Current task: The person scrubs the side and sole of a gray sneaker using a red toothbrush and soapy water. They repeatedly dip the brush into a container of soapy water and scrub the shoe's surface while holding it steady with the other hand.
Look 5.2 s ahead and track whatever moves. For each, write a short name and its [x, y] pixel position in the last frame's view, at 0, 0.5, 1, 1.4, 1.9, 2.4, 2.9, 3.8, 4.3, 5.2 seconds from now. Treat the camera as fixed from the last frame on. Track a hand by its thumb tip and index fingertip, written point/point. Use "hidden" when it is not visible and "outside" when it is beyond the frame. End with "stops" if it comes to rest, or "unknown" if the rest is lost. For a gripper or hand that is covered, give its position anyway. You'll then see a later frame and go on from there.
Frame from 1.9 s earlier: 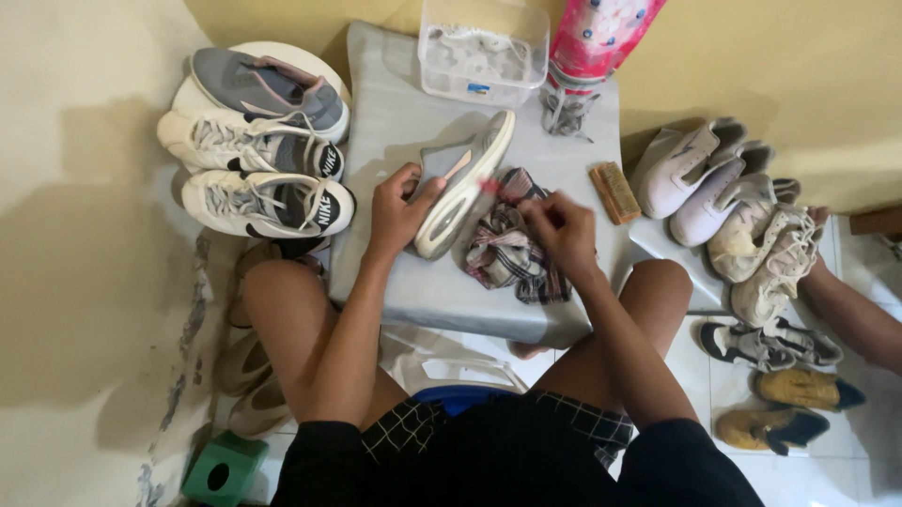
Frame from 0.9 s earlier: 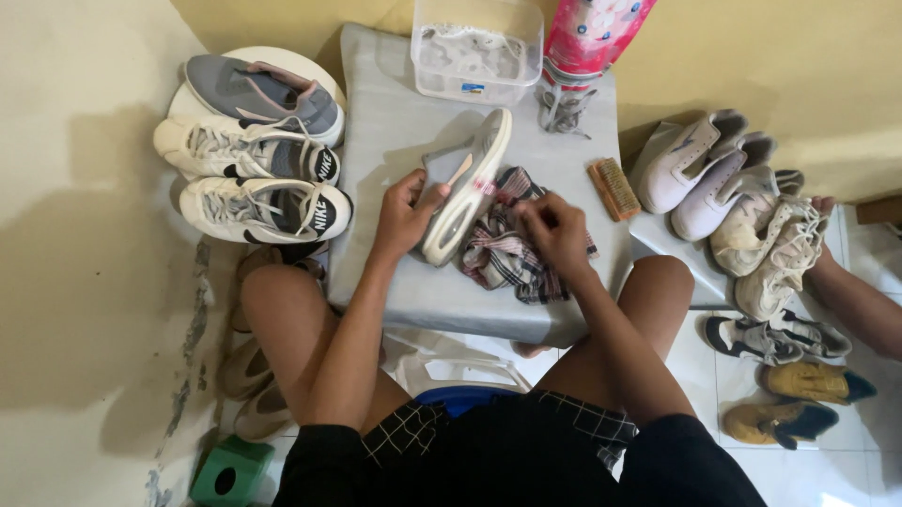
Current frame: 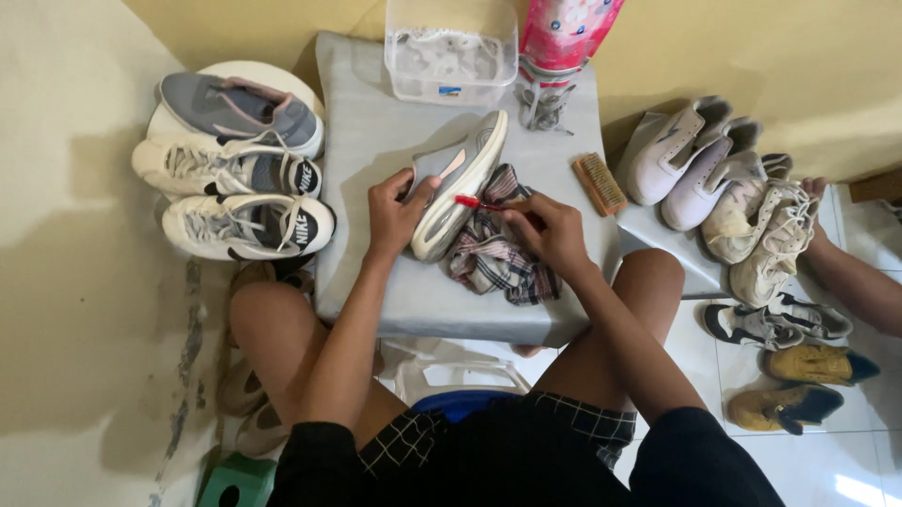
gray sneaker with pink trim: [458, 183] [460, 164] [463, 163] stops
red toothbrush: [489, 206] [492, 184] [498, 192] [507, 168] [497, 194] [494, 201] [512, 173] [496, 190] [504, 177] [500, 187]
left hand: [435, 178]/[421, 198] [436, 182]/[408, 144] [464, 264]/[418, 151] [460, 263]/[424, 157] [457, 274]/[433, 165] [454, 271]/[431, 169] [455, 273]/[430, 171] [451, 266]/[429, 164] stops
right hand: [499, 212]/[511, 212] [509, 195]/[516, 188] [513, 200]/[519, 200] [518, 178]/[527, 185] [513, 207]/[520, 206] [515, 201]/[517, 201] [530, 181]/[534, 181] [508, 190]/[522, 190] [516, 181]/[532, 185] [509, 188]/[525, 190]

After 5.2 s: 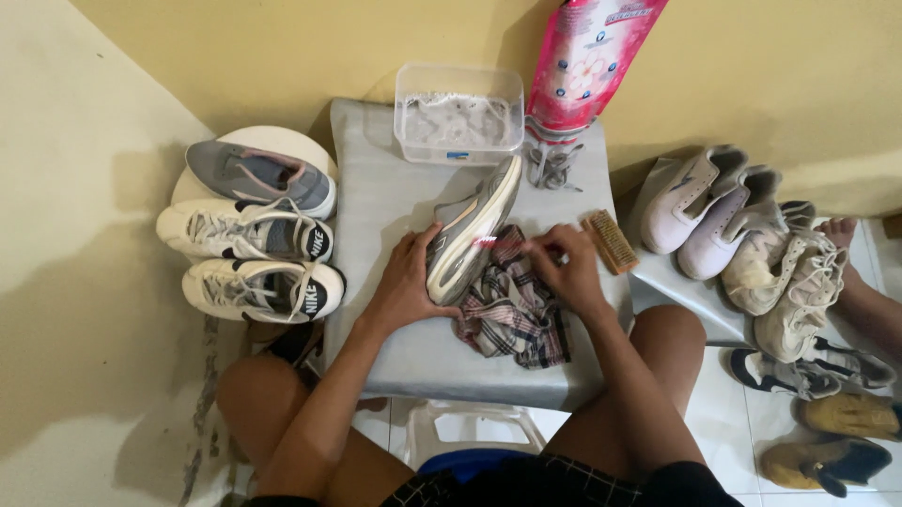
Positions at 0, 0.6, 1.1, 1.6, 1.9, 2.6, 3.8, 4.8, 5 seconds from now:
red toothbrush: [507, 245] [505, 248] [507, 250] [517, 235] [512, 248] [520, 232] [515, 237] [516, 234] [522, 220]
left hand: [460, 323]/[439, 226] [460, 323]/[437, 225] [461, 323]/[440, 225] [461, 321]/[440, 225] [462, 321]/[440, 227] [463, 318]/[441, 221] [460, 319]/[441, 224] [475, 314]/[415, 207] [471, 289]/[438, 224]
right hand: [516, 246]/[532, 248] [515, 250]/[528, 249] [518, 253]/[532, 249] [527, 238]/[543, 241] [520, 249]/[535, 246] [534, 234]/[547, 238] [523, 240]/[535, 240] [522, 241]/[535, 243] [535, 229]/[550, 235]

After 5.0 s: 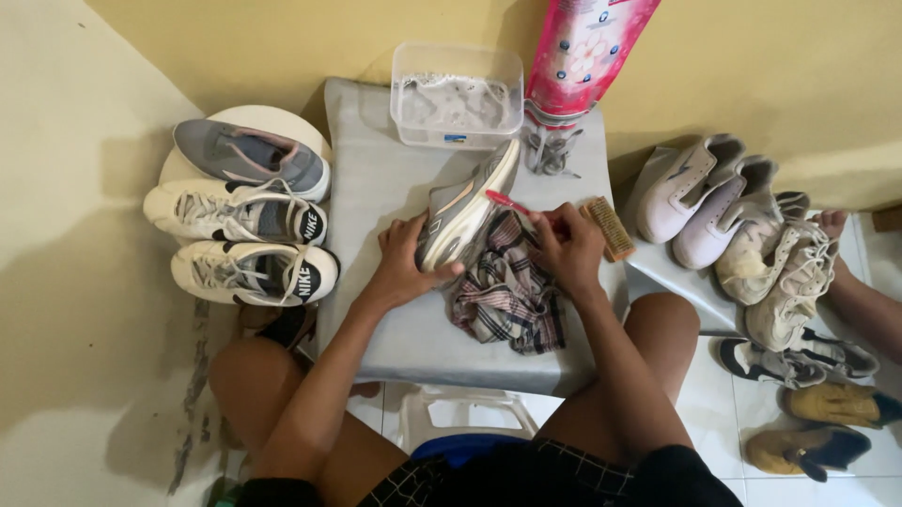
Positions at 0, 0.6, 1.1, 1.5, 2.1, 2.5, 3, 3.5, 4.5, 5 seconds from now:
red toothbrush: [519, 208] [520, 214] [513, 225] [552, 181] [543, 188] [540, 188] [537, 196] [514, 218] [524, 207] [519, 212]
right hand: [531, 217]/[546, 224] [536, 220]/[560, 229] [532, 229]/[558, 234] [562, 203]/[588, 213] [556, 198]/[581, 206] [559, 201]/[572, 210] [558, 204]/[570, 210] [534, 226]/[544, 235] [544, 220]/[555, 233] [535, 226]/[546, 241]

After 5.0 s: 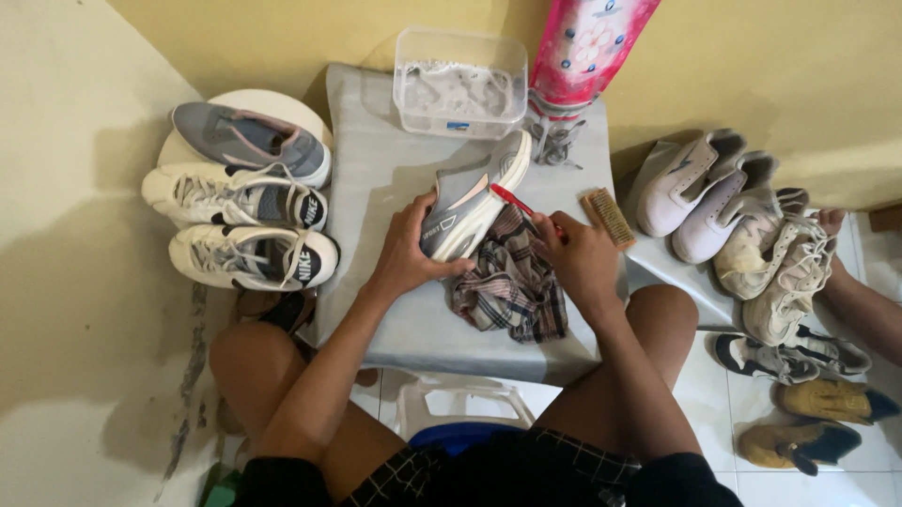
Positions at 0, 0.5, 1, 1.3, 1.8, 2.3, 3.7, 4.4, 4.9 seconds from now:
red toothbrush: [521, 206] [515, 207] [505, 226] [511, 220] [481, 247] [485, 252] [511, 227] [505, 230] [496, 233]
left hand: [472, 271]/[438, 196] [472, 269]/[438, 197] [474, 267]/[441, 196] [471, 268]/[438, 199] [475, 271]/[440, 196] [476, 268]/[438, 193] [455, 258]/[438, 202] [458, 253]/[441, 197] [459, 244]/[438, 194]
right hand: [537, 220]/[547, 235] [530, 220]/[545, 228] [520, 233]/[527, 240] [531, 232]/[534, 231] [498, 253]/[507, 253] [497, 254]/[506, 261] [523, 236]/[534, 257] [519, 239]/[532, 256] [509, 243]/[524, 258]

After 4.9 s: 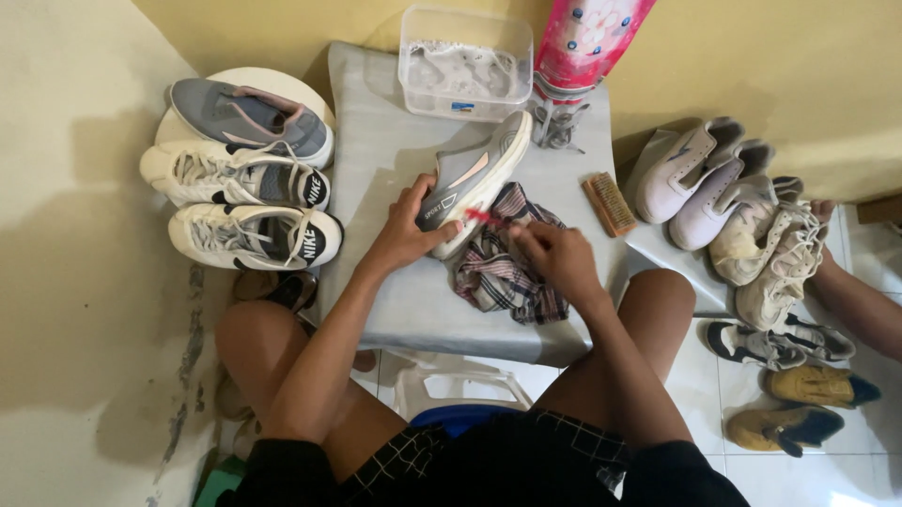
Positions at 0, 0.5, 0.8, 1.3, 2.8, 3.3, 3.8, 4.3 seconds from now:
red toothbrush: [499, 223] [497, 225] [494, 232] [474, 245] [506, 206] [494, 218] [486, 215] [493, 218]
left hand: [461, 232]/[441, 182] [470, 223]/[440, 177] [469, 238]/[441, 186] [471, 267]/[439, 185] [461, 240]/[440, 187] [462, 241]/[439, 192] [461, 232]/[440, 188] [460, 229]/[442, 189]
right hand: [512, 232]/[526, 248] [509, 232]/[518, 250] [506, 241]/[515, 254] [492, 247]/[516, 265] [518, 219]/[528, 237] [506, 228]/[514, 240] [505, 221]/[514, 240] [508, 230]/[515, 241]

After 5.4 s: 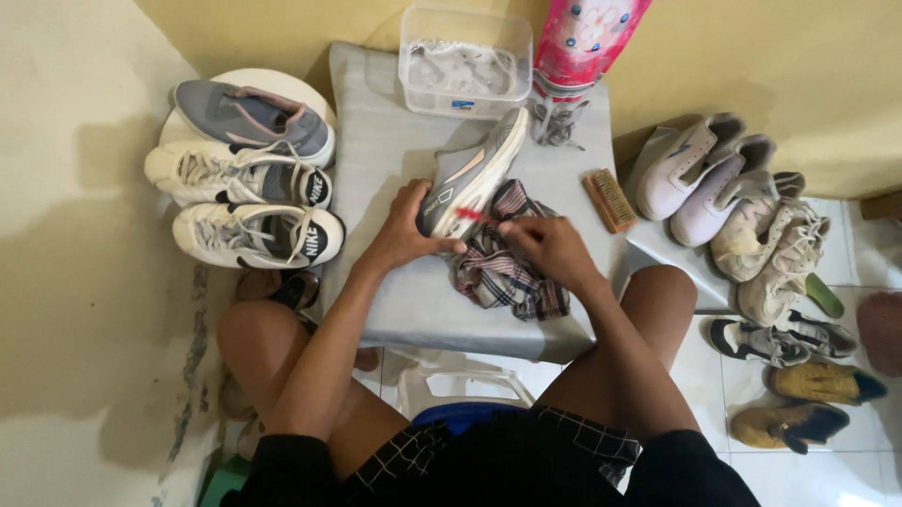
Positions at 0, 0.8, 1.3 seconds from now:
red toothbrush: [489, 221] [470, 206] [488, 197]
left hand: [466, 256]/[440, 198] [428, 186]/[424, 203] [427, 189]/[423, 202]
right hand: [502, 228]/[508, 235] [493, 226]/[493, 223] [510, 219]/[516, 217]

